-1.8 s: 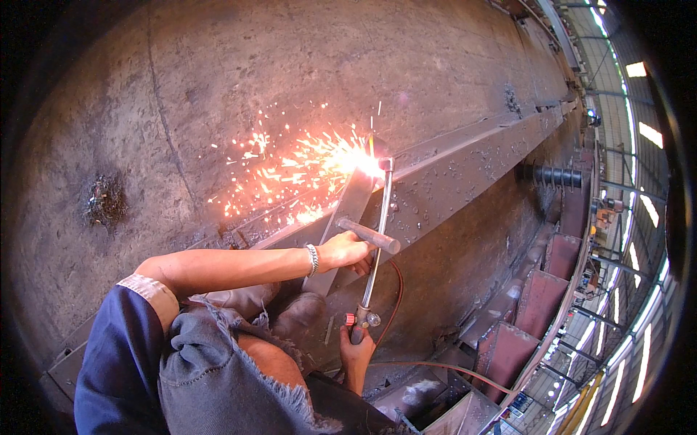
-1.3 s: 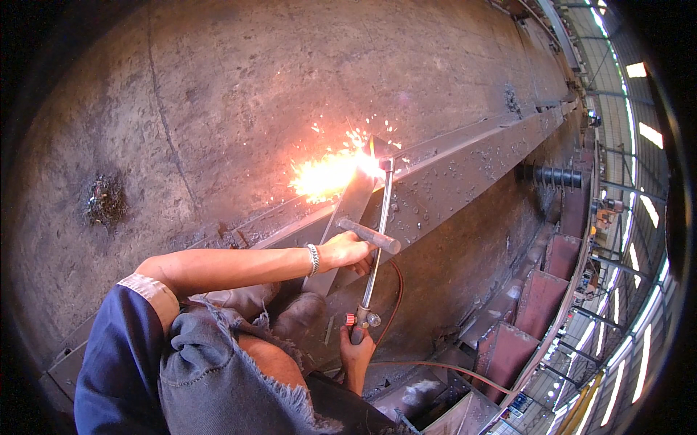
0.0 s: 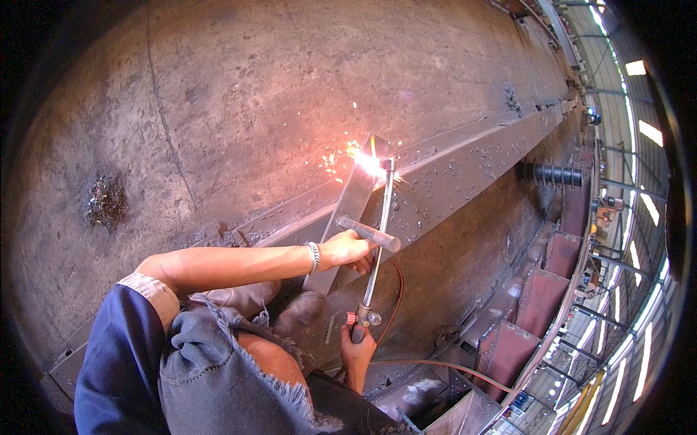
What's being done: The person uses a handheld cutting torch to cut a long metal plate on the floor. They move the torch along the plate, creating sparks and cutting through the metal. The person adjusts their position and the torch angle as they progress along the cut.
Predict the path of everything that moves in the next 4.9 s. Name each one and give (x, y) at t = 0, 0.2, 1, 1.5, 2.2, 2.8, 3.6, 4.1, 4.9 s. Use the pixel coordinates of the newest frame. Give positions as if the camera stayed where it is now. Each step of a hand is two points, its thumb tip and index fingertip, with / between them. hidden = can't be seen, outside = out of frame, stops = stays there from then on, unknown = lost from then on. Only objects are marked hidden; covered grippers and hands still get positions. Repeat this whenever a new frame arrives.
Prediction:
gas cutting torch: (376, 263) (375, 263) (375, 263) (376, 263) (375, 267) (376, 262) (431, 269) (436, 291) (434, 289)
flat steel plate with rod handle: (344, 221) (344, 220) (343, 220) (344, 221) (344, 225) (344, 220) (349, 216) (355, 217) (330, 202)
left hand: (381, 238)/(378, 253) (382, 237)/(377, 255) (383, 238)/(374, 259) (383, 237)/(373, 261) (381, 243)/(371, 266) (382, 238)/(373, 262) (384, 252)/(366, 231) (410, 213)/(377, 219) (404, 192)/(385, 183)
right hand: (345, 325)/(354, 325) (345, 325)/(354, 325) (345, 325)/(354, 325) (345, 326)/(354, 326) (344, 329)/(355, 327) (346, 326)/(355, 325) (358, 329)/(359, 330) (353, 339)/(352, 342) (355, 333)/(356, 335)

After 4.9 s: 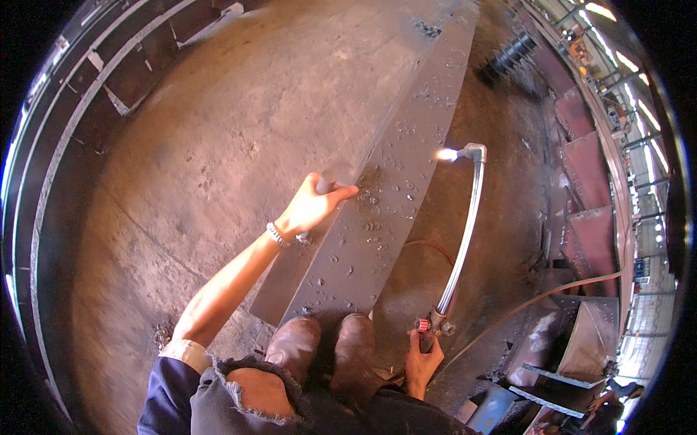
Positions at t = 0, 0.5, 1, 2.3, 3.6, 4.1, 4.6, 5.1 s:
gas cutting torch: (464, 245) (453, 248) (447, 246) (389, 252) (391, 257) stops
flat steel plate with rod handle: (302, 241) (312, 241) (290, 236) (333, 234) (336, 243) stops
left hand: (350, 191)/(336, 194) (357, 167)/(362, 170) (341, 184)/(319, 199) (370, 233)/(355, 240) (373, 244)/(374, 253) stops
right hand: (415, 329)/(420, 331) (411, 326)/(416, 326) (410, 321)/(412, 323) (396, 337)/(405, 340) (394, 335)/(402, 335) (397, 340)/(403, 335) (397, 340)/(407, 331) (399, 341)/(399, 336)

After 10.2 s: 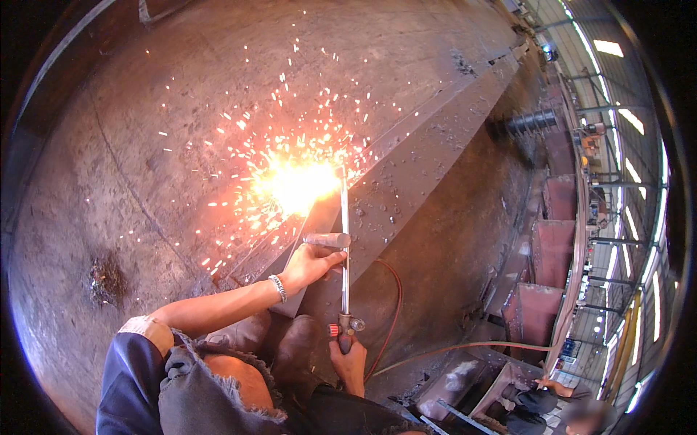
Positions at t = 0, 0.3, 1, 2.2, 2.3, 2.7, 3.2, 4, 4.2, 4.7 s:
gas cutting torch: (345, 266) (347, 266) (336, 256) (438, 342) (436, 345) (427, 331) (430, 328) (416, 305) (419, 307) (411, 300)
flat steel plate with rod handle: (309, 241) (310, 240) (310, 243) (319, 258) (320, 257) (308, 249) (320, 250) (311, 252) (314, 254) (320, 254)
left hand: (345, 254)/(342, 264) (345, 257)/(341, 266) (337, 257)/(334, 261) (341, 204)/(325, 220) (343, 202)/(330, 216) (337, 196)/(333, 196) (331, 204)/(334, 202) (341, 210)/(331, 209) (348, 211)/(335, 217) (340, 227)/(318, 243)
right hand: (334, 340)/(342, 337) (334, 339)/(342, 335) (338, 332)/(347, 320) (364, 393)/(372, 387) (359, 393)/(370, 387) (356, 389)/(371, 381) (355, 380)/(359, 376) (344, 385)/(352, 387) (343, 386)/(351, 388) (347, 381)/(352, 377)

